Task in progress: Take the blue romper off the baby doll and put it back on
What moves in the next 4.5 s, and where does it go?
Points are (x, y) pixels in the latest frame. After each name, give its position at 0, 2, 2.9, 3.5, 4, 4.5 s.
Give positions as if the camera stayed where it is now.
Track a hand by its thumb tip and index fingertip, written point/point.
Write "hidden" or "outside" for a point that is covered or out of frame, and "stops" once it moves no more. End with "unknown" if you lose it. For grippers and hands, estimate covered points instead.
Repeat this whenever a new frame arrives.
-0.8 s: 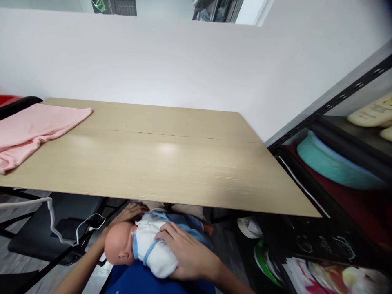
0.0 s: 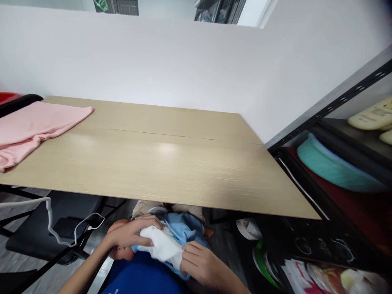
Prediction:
light blue fleece romper: (183, 232) (185, 237) (184, 233) (200, 237) (249, 253) (309, 244)
left hand: (154, 250)/(162, 235) (145, 221)/(143, 219) (145, 218)/(142, 216) stops
right hand: (179, 272)/(182, 276) (179, 203)/(181, 209) (198, 229)/(199, 232) (222, 238)/(221, 240) (289, 262)/(285, 273) (282, 235)/(279, 237)

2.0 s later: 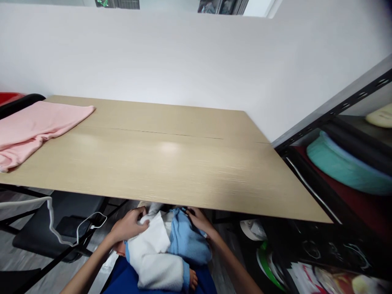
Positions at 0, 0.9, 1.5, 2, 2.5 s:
light blue fleece romper: (187, 238) (186, 233) (203, 238) (254, 256) (319, 249)
right hand: (181, 204)/(184, 209) (200, 230)/(202, 233) (226, 240)/(224, 241) (297, 267)/(293, 277) (290, 239)/(286, 240)

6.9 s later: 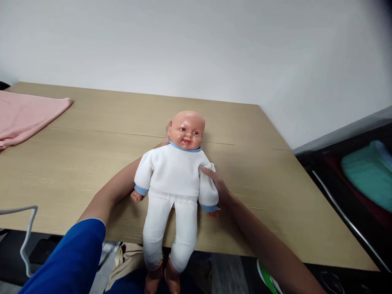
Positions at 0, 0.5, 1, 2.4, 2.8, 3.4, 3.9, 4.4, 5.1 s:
baby doll in white top: (175, 186) (179, 167) (179, 163) stops
right hand: (199, 165)/(193, 167) (203, 162)/(200, 160) (201, 164)/(204, 159) stops

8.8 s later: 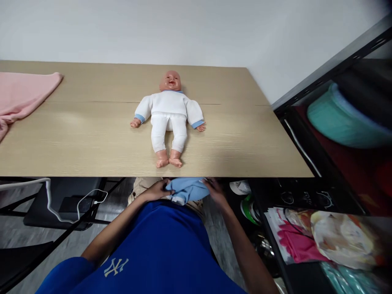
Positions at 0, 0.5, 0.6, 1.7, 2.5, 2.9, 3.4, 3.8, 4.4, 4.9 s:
light blue fleece romper: (187, 189) (178, 192) (175, 187) (147, 173) (188, 177) (146, 181) (162, 187) (163, 189) (168, 179) (169, 165)
left hand: (177, 193)/(173, 188) (167, 192)/(171, 170) (170, 180)/(178, 165) (140, 129)/(142, 140) (167, 166)/(170, 162) (155, 150)/(155, 148) (154, 171)/(161, 165) (148, 185)/(156, 178) (150, 184)/(156, 179) (161, 171)/(161, 162)
right hand: (203, 181)/(200, 182) (187, 189)/(181, 190) (183, 183)/(174, 183) (170, 163)/(169, 161) (177, 152)/(175, 140) (168, 178)/(163, 167) unknown

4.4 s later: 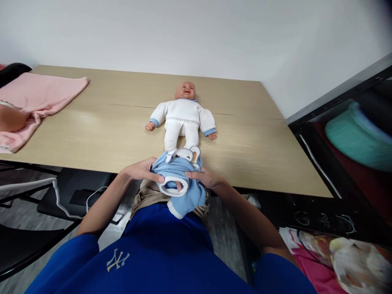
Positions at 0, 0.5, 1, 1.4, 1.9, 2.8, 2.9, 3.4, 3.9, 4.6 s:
light blue fleece romper: (179, 180) (181, 167) (179, 167) (179, 166) (179, 164) (184, 151) (185, 151) (187, 151) (188, 151) (184, 154)
left hand: (163, 182)/(168, 179) (174, 171)/(173, 164) (167, 162)/(166, 155) (167, 160)/(165, 154) (166, 158)/(164, 148) (166, 138)/(166, 136) (172, 138)/(171, 127) (187, 146)/(193, 140) (190, 148)/(190, 147) (190, 150)/(197, 152)
right hand: (180, 174)/(175, 174) (179, 164)/(177, 158) (181, 159)/(179, 153) (179, 163)/(176, 148) (179, 162)/(178, 147) (195, 138)/(188, 138) (195, 140)/(186, 137) (196, 148)/(189, 139) (199, 148)/(190, 145) (193, 163)/(187, 160)

